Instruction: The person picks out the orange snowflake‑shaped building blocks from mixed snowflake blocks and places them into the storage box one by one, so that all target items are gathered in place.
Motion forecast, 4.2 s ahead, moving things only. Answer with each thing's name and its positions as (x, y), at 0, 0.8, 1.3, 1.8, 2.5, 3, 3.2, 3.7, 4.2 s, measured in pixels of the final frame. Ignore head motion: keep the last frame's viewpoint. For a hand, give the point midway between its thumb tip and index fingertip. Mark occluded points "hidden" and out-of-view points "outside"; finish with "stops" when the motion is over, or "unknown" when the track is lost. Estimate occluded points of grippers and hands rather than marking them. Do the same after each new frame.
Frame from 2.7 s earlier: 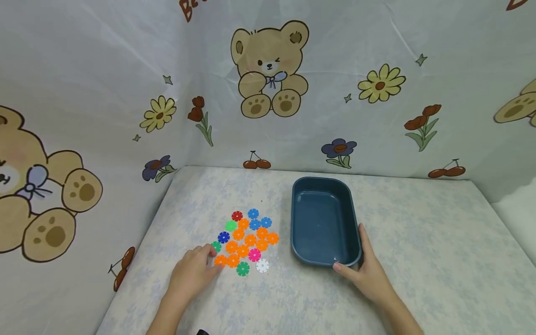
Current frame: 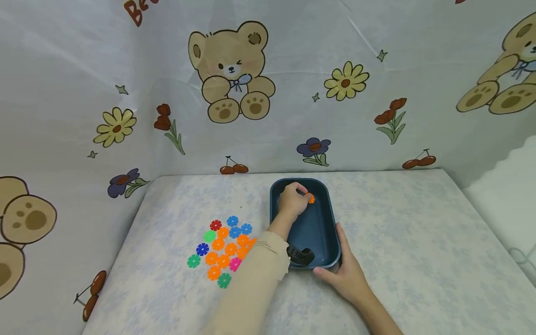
orange snowflake block: (214, 273) (214, 273) (214, 273) (214, 273) (214, 273) (214, 271) (214, 270) (227, 255) (273, 222)
left hand: (313, 194) (313, 199) (320, 197) (269, 230) (217, 279) (215, 275) (217, 273) (228, 255) (275, 221)

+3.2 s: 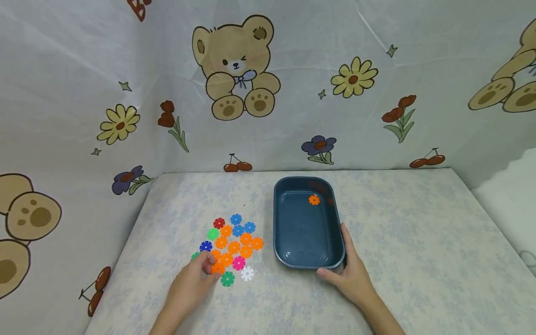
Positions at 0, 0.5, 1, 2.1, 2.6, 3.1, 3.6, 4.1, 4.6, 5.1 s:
orange snowflake block: (218, 268) (230, 253) (277, 222) (315, 213) stops
left hand: (220, 272) (231, 254) (279, 220) (320, 211) (320, 211) (320, 212) (296, 207) (254, 242) (261, 247) (261, 246)

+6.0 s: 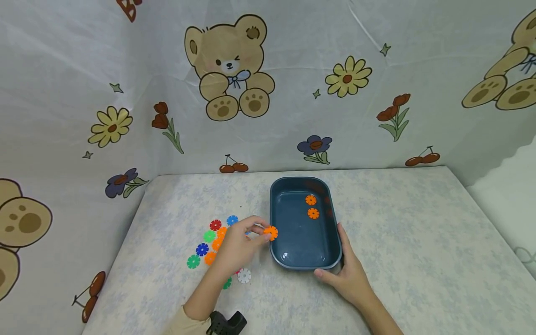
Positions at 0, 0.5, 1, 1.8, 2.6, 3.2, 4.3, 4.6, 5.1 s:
orange snowflake block: (271, 233) (306, 228) (314, 230) (315, 228) (316, 224) stops
orange snowflake block: (210, 259) (210, 259) (210, 259) (210, 259) (210, 259) (210, 259) (210, 259) (211, 260) (247, 243)
left hand: (275, 233) (310, 227) (318, 229) (320, 228) (321, 225) (286, 233) (215, 262) (218, 264) (255, 246)

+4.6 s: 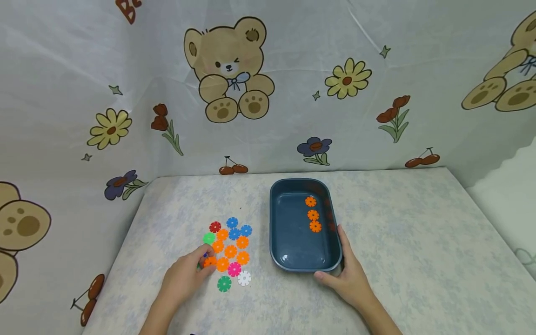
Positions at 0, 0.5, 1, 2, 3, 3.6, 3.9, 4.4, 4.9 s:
orange snowflake block: (210, 262) (247, 245) (300, 234) (315, 238) (319, 235) stops
left hand: (218, 266) (255, 248) (309, 237) (322, 238) (326, 234) (327, 229) (307, 222) (244, 255) (249, 259)

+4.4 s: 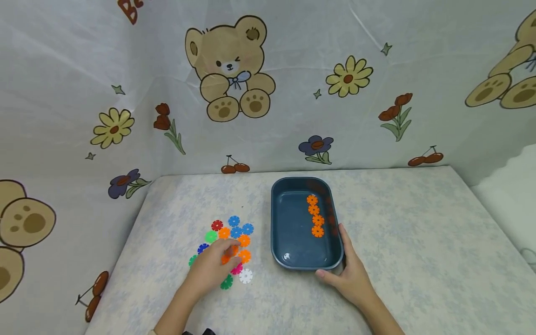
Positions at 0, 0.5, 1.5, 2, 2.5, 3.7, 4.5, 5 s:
orange snowflake block: (245, 256) (246, 254) (275, 240) (313, 245) (317, 246) stops
left hand: (245, 253) (250, 258) (281, 242) (319, 243) (322, 245) (320, 245) (247, 243) (250, 243)

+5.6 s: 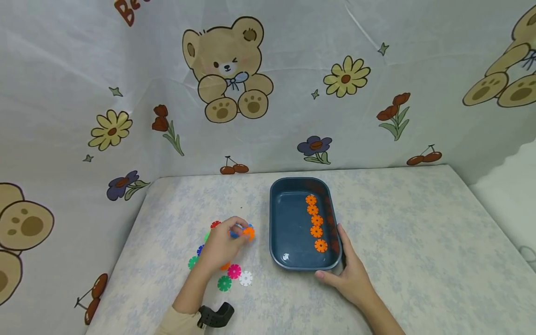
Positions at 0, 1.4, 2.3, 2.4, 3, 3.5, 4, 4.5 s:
orange snowflake block: (248, 233) (301, 198) hidden hidden (298, 202) stops
orange snowflake block: (224, 267) (224, 267) (224, 267) (224, 267) (224, 267) (224, 267) (225, 261) (229, 257)
left hand: (253, 234) (303, 193) (306, 192) (312, 189) (253, 242) (222, 272) (225, 265) (229, 256)

